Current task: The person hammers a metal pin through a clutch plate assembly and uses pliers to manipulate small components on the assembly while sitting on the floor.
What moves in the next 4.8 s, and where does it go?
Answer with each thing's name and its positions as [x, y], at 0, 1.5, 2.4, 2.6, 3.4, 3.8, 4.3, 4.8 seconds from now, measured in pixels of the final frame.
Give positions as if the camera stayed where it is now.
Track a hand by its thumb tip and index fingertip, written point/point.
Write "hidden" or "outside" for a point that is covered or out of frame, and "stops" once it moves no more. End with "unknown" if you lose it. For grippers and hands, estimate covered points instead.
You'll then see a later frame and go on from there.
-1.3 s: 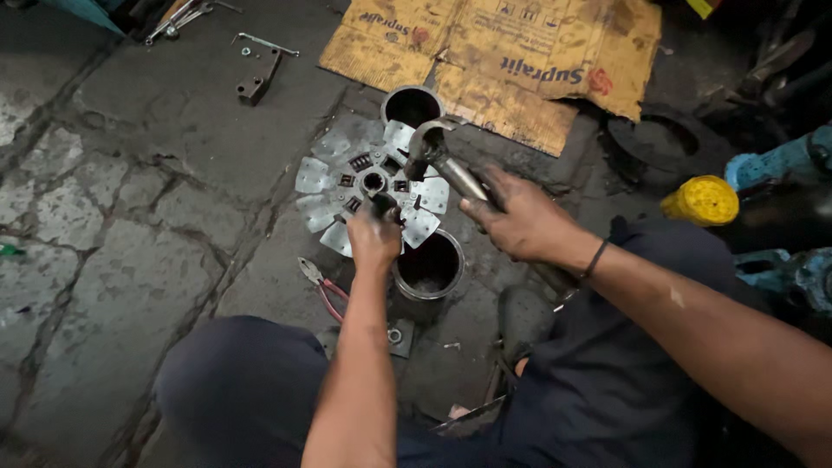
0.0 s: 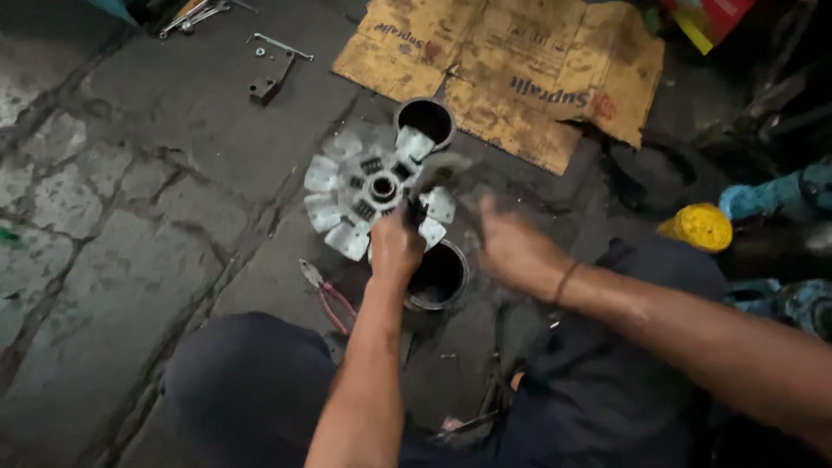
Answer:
steel claw hammer: [478, 218] [487, 217] [502, 228] [501, 234] [484, 247] [478, 229] [486, 201] [490, 235]
thin steel punch: [410, 212] [403, 221] [414, 225] [422, 227] [422, 224] [419, 222] stops
left hand: [410, 227]/[415, 213] [405, 226]/[404, 211] [420, 232]/[418, 220] [425, 237]/[424, 220] [425, 236]/[426, 213] [427, 231]/[423, 213] [418, 236]/[419, 209] [414, 236]/[414, 216]
right hand: [484, 231]/[490, 196] [472, 225]/[483, 227] [482, 232]/[491, 230] [481, 233]/[487, 230] [471, 256]/[482, 239] [466, 234]/[478, 218] [471, 206]/[480, 186] [493, 252]/[488, 224]

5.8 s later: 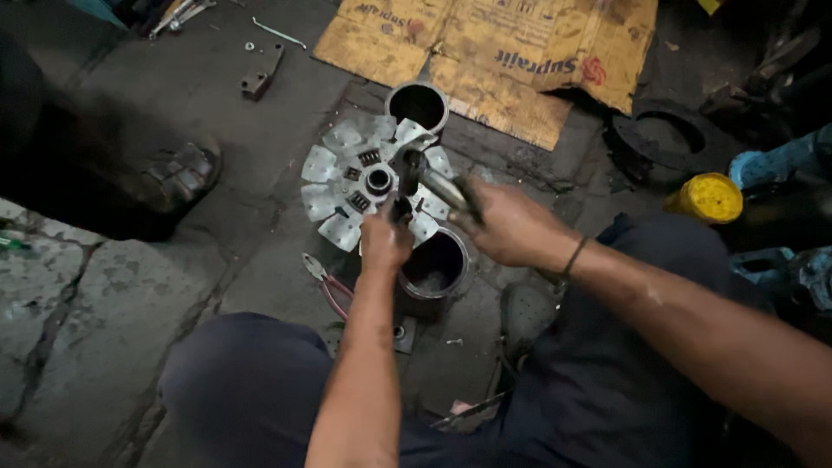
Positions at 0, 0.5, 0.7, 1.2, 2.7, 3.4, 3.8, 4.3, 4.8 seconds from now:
steel claw hammer: [463, 205] [467, 215] [488, 203] [502, 188] [458, 285] [458, 283] [451, 288] [448, 290] [460, 276]
thin steel punch: [399, 209] [405, 215] [386, 210] [359, 233] [386, 277] stops
left hand: [405, 221]/[402, 194] [403, 223]/[406, 201] [396, 216]/[393, 205] [344, 215]/[345, 215] [370, 277]/[376, 277] [372, 277]/[374, 277] [369, 282]/[374, 279] [372, 276]/[376, 276] [374, 269]/[380, 272]
right hand: [454, 219]/[465, 193] [458, 226]/[470, 199] [474, 214]/[485, 205] [486, 196]/[483, 160] [448, 305]/[477, 276] [443, 292]/[465, 277] [443, 299]/[464, 283] [440, 295]/[464, 275] [445, 288]/[467, 270]

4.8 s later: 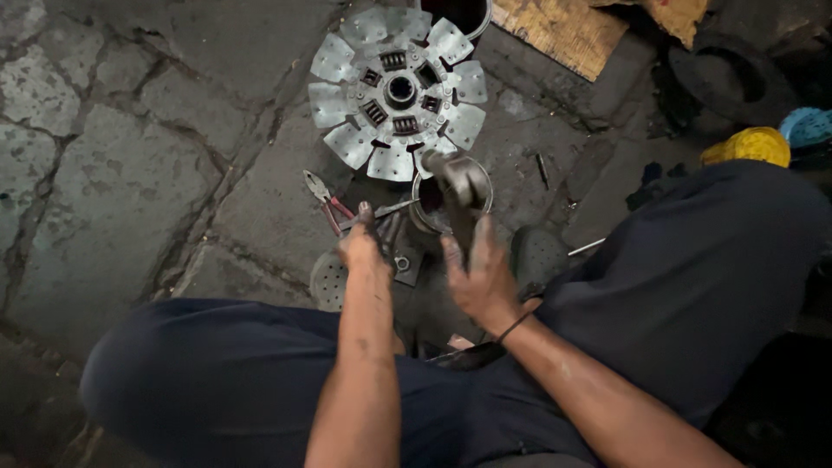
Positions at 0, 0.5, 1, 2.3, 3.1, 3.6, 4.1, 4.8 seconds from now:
steel claw hammer: [464, 227] [459, 236] [451, 231] [444, 241] [445, 243] [558, 190] [621, 146] [640, 141]
silver clutch plate with springs: [399, 91] [399, 91] [399, 91] [399, 91] [399, 91] [399, 91] [382, 107] [387, 103]
left hand: [367, 207]/[373, 211] [363, 212]/[369, 214] [362, 209]/[360, 219] [367, 202]/[348, 219] [367, 202]/[366, 227] [353, 210]/[333, 206] [371, 176]/[348, 189] [336, 159]/[319, 166]
right hand: [445, 240]/[473, 221] [443, 245]/[462, 226] [439, 247]/[462, 229] [438, 263]/[457, 236] [437, 265]/[458, 236] [541, 169]/[540, 190] [599, 134]/[592, 149] [608, 136]/[611, 147]

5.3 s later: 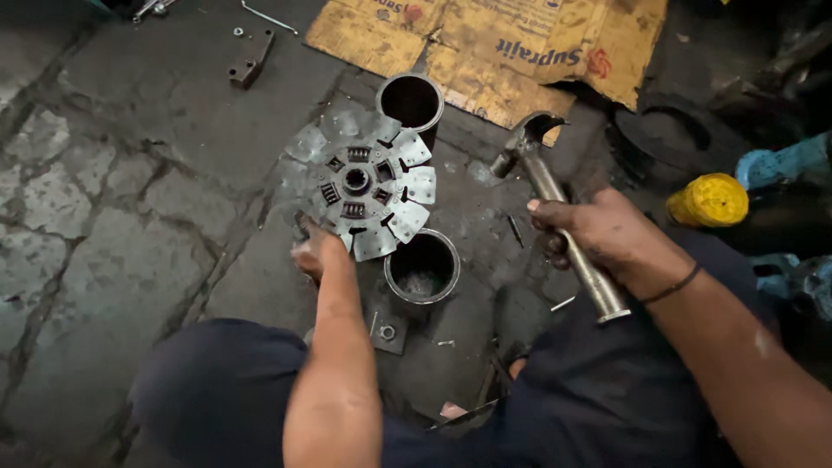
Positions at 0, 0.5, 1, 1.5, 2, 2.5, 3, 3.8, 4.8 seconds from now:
steel claw hammer: [556, 208] [543, 203] [539, 202] [531, 203] [526, 216] [467, 240] [470, 243] [483, 228] [480, 231]
silver clutch plate with springs: [356, 181] [368, 176] stops
left hand: [300, 211]/[309, 241] [316, 197]/[310, 237] [307, 211]/[308, 237] [332, 227]/[327, 240] [333, 228]/[333, 240] [337, 228]/[335, 239] [336, 229]/[332, 238] [381, 202]/[374, 194] [385, 204]/[377, 196]
right hand: [530, 207]/[537, 214] [513, 207]/[527, 209] [511, 205]/[528, 201] [505, 208]/[520, 212] [500, 219]/[511, 214] [453, 249]/[469, 237] [453, 247]/[468, 237] [463, 220]/[474, 222] [458, 229]/[471, 225]

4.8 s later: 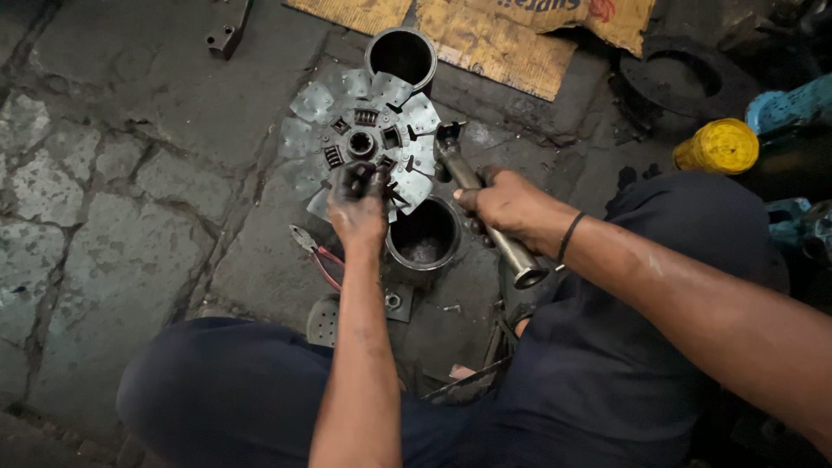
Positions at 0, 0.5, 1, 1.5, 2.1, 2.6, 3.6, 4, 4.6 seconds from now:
steel claw hammer: [481, 198] [473, 183] [465, 198] [523, 93] [518, 222] [512, 216] [506, 226] stops
thin steel punch: [363, 179] [402, 188] [406, 192] [410, 193] [407, 194] [358, 169] hidden hidden hidden
left hand: [380, 175]/[371, 167] [413, 190]/[405, 176] [405, 197]/[412, 186] [411, 196]/[420, 186] [409, 206]/[415, 191] [374, 166]/[361, 158] [352, 209]/[337, 214] [374, 211]/[365, 215] [373, 216]/[361, 216]
right hand: [457, 196]/[471, 192] [456, 194]/[471, 167] [458, 217]/[477, 199] [493, 177]/[498, 150] [495, 223]/[506, 208] [492, 212]/[499, 220] [479, 220]/[489, 230] [476, 222]/[483, 222] [479, 220]/[489, 228]

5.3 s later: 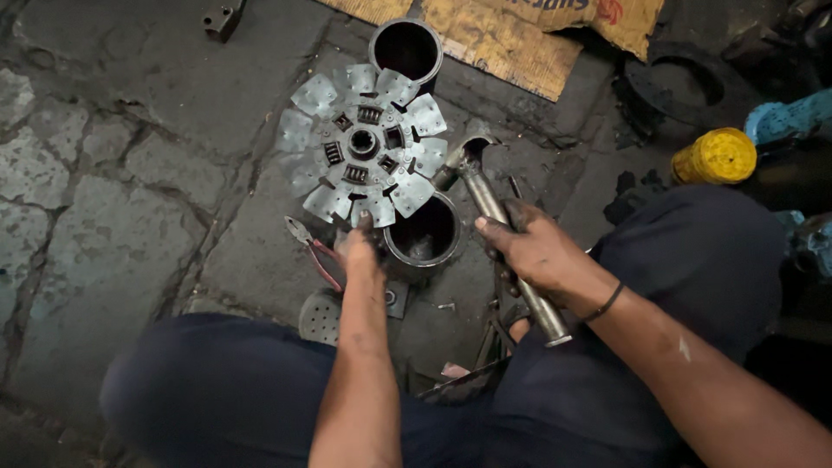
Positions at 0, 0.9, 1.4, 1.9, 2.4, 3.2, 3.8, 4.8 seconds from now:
steel claw hammer: [502, 230] [504, 232] [504, 234] [458, 210] outside [502, 209] stops
thin steel punch: hidden [352, 172] [353, 170] [393, 181] [395, 177] [357, 168] hidden [346, 166]
left hand: [368, 214]/[359, 221] [374, 170]/[363, 158] [371, 173]/[361, 159] [395, 187]/[401, 169] [396, 184]/[404, 166] [372, 168]/[357, 162] [370, 206]/[357, 220] [364, 162]/[358, 153]
right hand: [479, 225]/[489, 226] [482, 226]/[490, 234] [479, 229]/[488, 231] [448, 219]/[468, 196] [524, 128]/[525, 112] [483, 214]/[497, 220] [477, 214]/[490, 215] [479, 212]/[493, 209]

